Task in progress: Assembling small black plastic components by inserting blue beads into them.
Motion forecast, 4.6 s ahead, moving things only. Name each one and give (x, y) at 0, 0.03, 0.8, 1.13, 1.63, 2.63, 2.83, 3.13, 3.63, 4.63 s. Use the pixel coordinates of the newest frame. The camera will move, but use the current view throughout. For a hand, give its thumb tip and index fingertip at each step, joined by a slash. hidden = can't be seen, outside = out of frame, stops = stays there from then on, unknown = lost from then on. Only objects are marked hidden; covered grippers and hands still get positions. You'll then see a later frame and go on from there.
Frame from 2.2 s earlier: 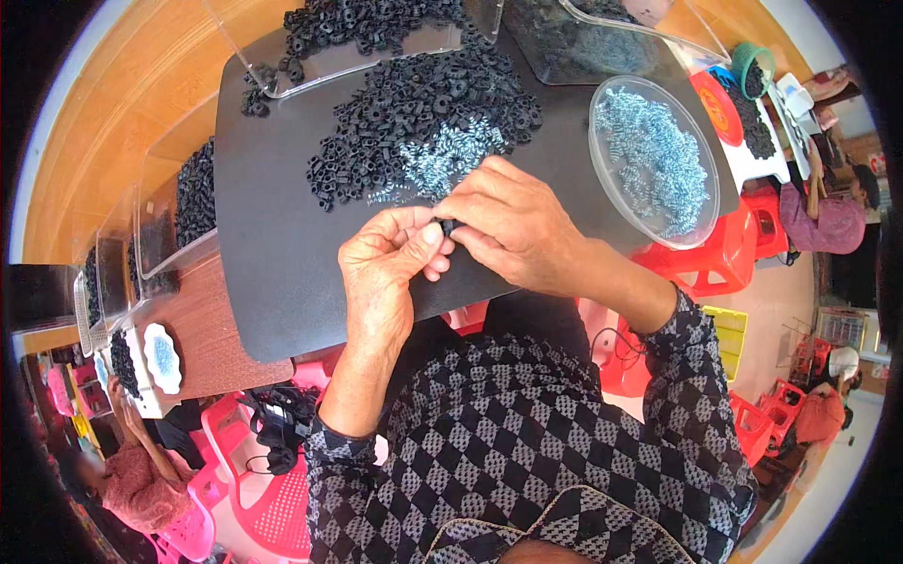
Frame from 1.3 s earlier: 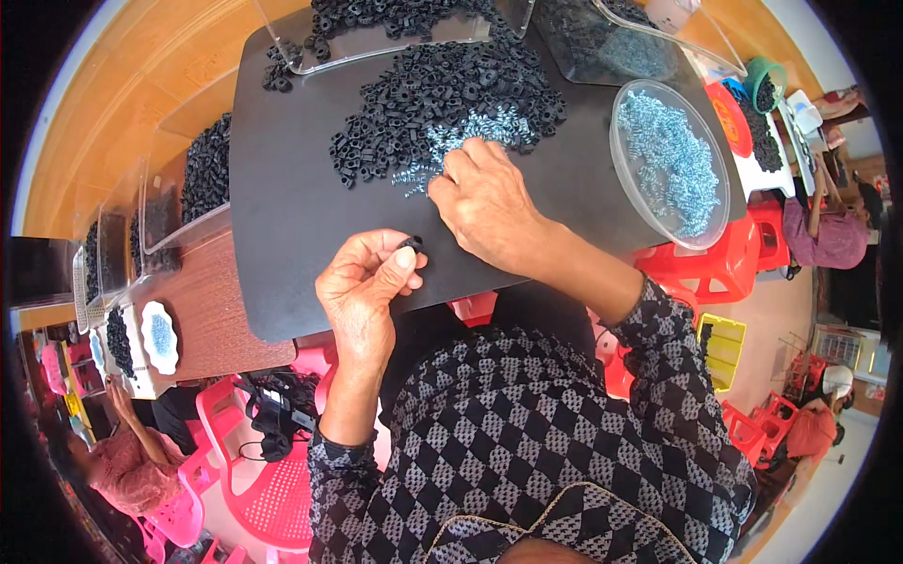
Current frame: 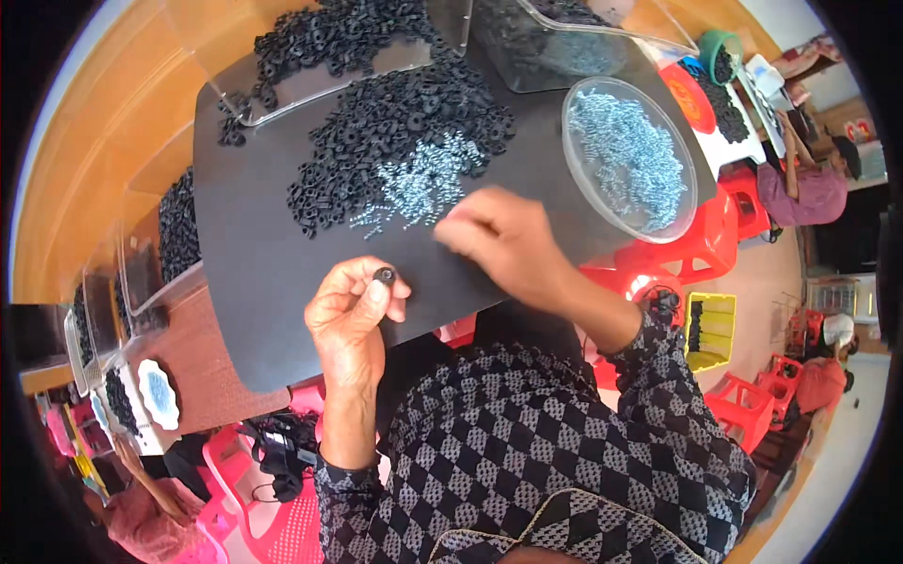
black plastic housing: (384, 276) (383, 277) (394, 281) (389, 283) (395, 280) (402, 273) (407, 277) stops
small black plastic plunger: hidden hidden hidden hidden hidden (461, 221) (434, 261) (426, 272) (425, 270) hidden
left hand: (384, 280)/(385, 268) (382, 279)/(384, 269) (392, 286)/(389, 273) (391, 287)/(387, 274) (392, 286)/(389, 270) (400, 278)/(399, 263) (407, 282)/(405, 267) (408, 285)/(409, 270) (400, 281)/(410, 265) (399, 280)/(400, 269)
right hand: (447, 230)/(455, 232) (462, 213)/(471, 213) (507, 170)/(508, 158) (492, 165)/(496, 153) (500, 164)/(505, 155) (473, 229)/(480, 213) (448, 265)/(453, 244) (444, 271)/(442, 258) (439, 272)/(442, 257) (419, 279)/(430, 266)

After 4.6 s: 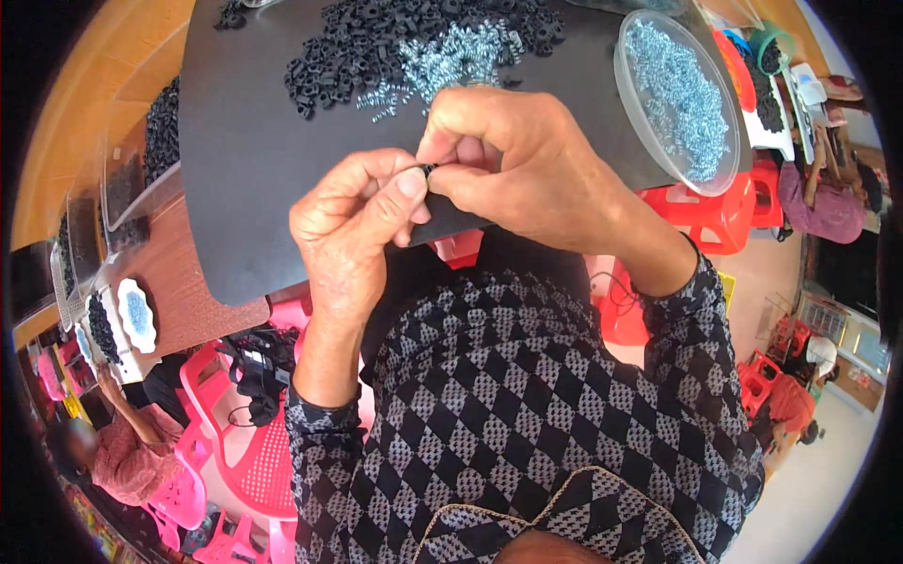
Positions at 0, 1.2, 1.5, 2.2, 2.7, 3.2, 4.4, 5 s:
black plastic housing: (425, 171) (430, 204) (426, 204) (426, 212) (421, 211) (430, 198) hidden hidden
left hand: (412, 174)/(414, 162) (431, 209)/(436, 187) (427, 215)/(432, 187) (428, 219)/(426, 194) (423, 216)/(423, 195) (435, 207)/(425, 186) (348, 160)/(345, 137) (365, 131)/(357, 129)
right hand: (440, 173)/(456, 159) (454, 195)/(475, 213) (456, 191)/(469, 204) (444, 222)/(463, 212) (443, 238)/(462, 216) (437, 222)/(457, 201) outside outside

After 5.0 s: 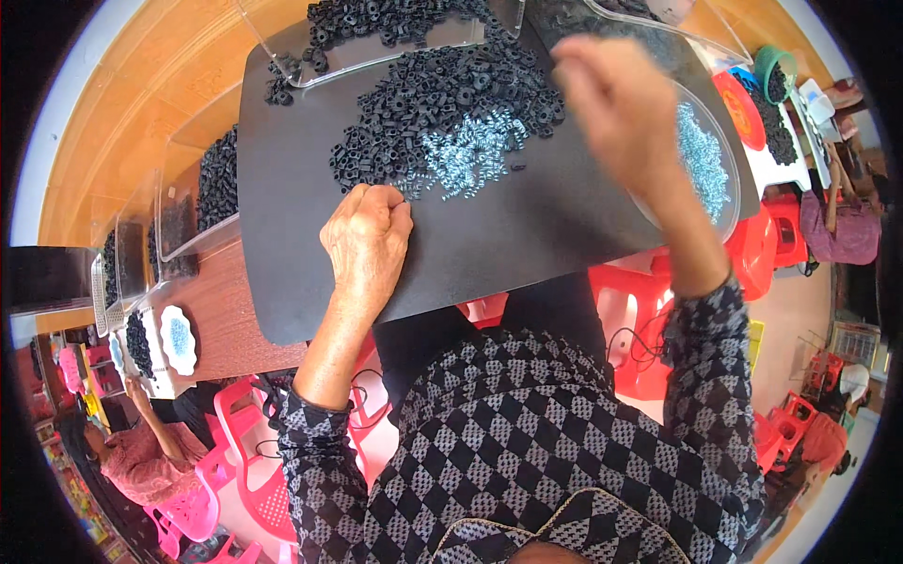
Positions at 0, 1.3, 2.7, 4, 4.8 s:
black plastic housing: hidden hidden (418, 142) (436, 241) (432, 247)
small light-blue spring: hidden (483, 222) (512, 220) (446, 234) hidden
left hand: (400, 207)/(394, 205) (329, 218)/(326, 202) (414, 130)/(415, 125) (441, 252)/(433, 227) (441, 254)/(431, 238)
right hand: (568, 72)/(569, 57) (496, 222)/(490, 211) (523, 223)/(527, 210) (462, 234)/(459, 221) (459, 260)/(450, 238)

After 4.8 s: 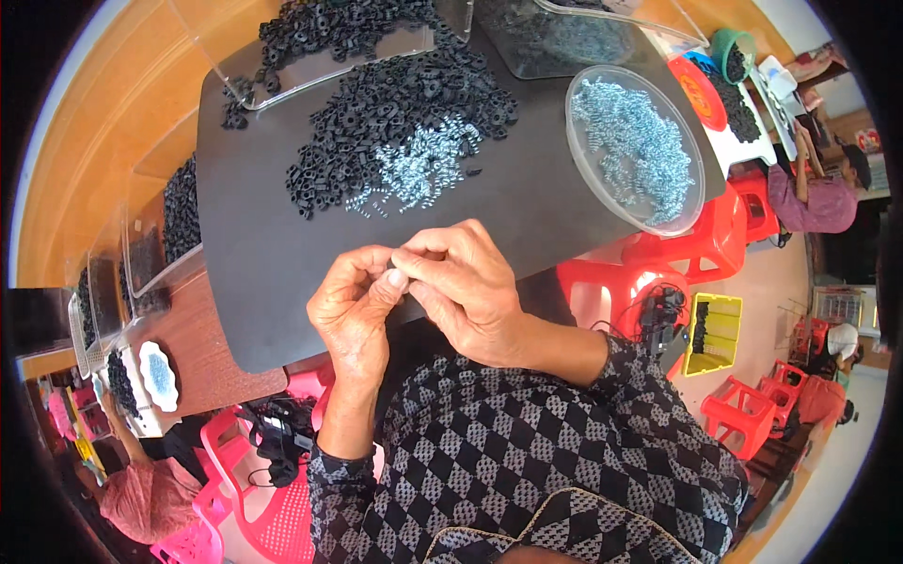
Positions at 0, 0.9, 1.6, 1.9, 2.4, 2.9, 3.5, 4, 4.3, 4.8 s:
black plastic housing: (392, 265) (401, 259) (373, 257) (375, 260) (378, 266) (385, 267) (391, 278) (410, 283) stops
small black plastic plunger: (473, 172) hidden (399, 261) (398, 267) (399, 277) (400, 266) (408, 285) (419, 279) (417, 280) (414, 274)
small light-blue spring: hidden (403, 256) (375, 253) (377, 256) (380, 262) (387, 261) (396, 274) (414, 283) hidden hidden
left hand: (403, 271)/(391, 256) (404, 265)/(398, 249) (378, 263)/(367, 251) (384, 269)/(370, 252) (384, 274)/(372, 261) (394, 275)/(376, 260) (401, 284)/(381, 267) (408, 290)/(409, 268) stops
right hand: (421, 276)/(408, 255) (455, 223)/(446, 215) (417, 261)/(406, 244) (414, 270)/(403, 249) (411, 284)/(400, 258) (409, 275)/(405, 255) (421, 293)/(426, 281) (445, 282)/(440, 275) (442, 284)/(438, 278) (441, 269)/(447, 270)

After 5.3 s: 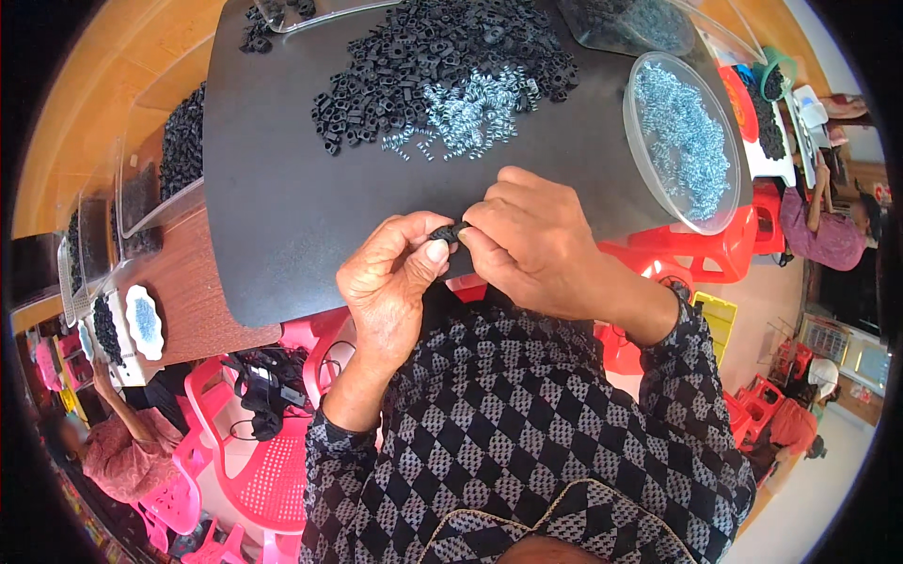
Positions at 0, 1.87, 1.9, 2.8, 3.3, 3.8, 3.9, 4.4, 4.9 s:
black plastic housing: (443, 234) (441, 237) (442, 237) (446, 246) (452, 244) (444, 249) (445, 250) (446, 244) (452, 251)
small black plastic plunger: (460, 227) (460, 231) (459, 232) (462, 240) (467, 241) (459, 243) (460, 240) (462, 237) (468, 244)
left hand: (447, 242)/(441, 224) (442, 245)/(441, 221) (442, 246)/(440, 221) (450, 249)/(449, 232) (460, 253)/(457, 234) (448, 255)/(447, 240) (449, 256)/(451, 238) (443, 251)/(446, 228) (457, 256)/(456, 238)
right hand: (478, 230)/(484, 228) (479, 239)/(478, 235) (478, 239)/(477, 235) (477, 240)/(485, 237) (482, 247)/(500, 246) (476, 245)/(484, 241) (476, 249)/(481, 245) (480, 240)/(489, 236) (481, 247)/(490, 243)

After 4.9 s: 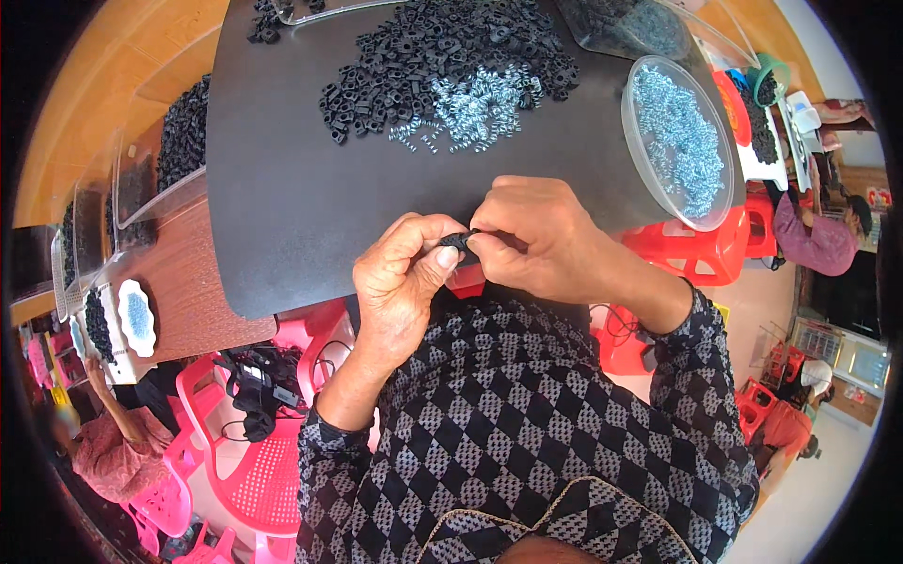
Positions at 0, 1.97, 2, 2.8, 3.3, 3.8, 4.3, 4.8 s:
black plastic housing: (454, 243) (465, 231) (466, 230) (576, 129) hidden hidden hidden hidden
left hand: (459, 247)/(458, 230) (452, 233)/(454, 225) (454, 236)/(454, 226) (434, 224)/(441, 217) (416, 178)/(412, 158) (424, 149)/(424, 127) (389, 51)/(393, 39) (414, 39)/(414, 24)
right hand: (484, 238)/(493, 234) (475, 243)/(475, 203) (477, 241)/(476, 202) (574, 146)/(583, 98) outside (529, 101)/(530, 84) (532, 97)/(541, 96) (527, 123)/(528, 122)

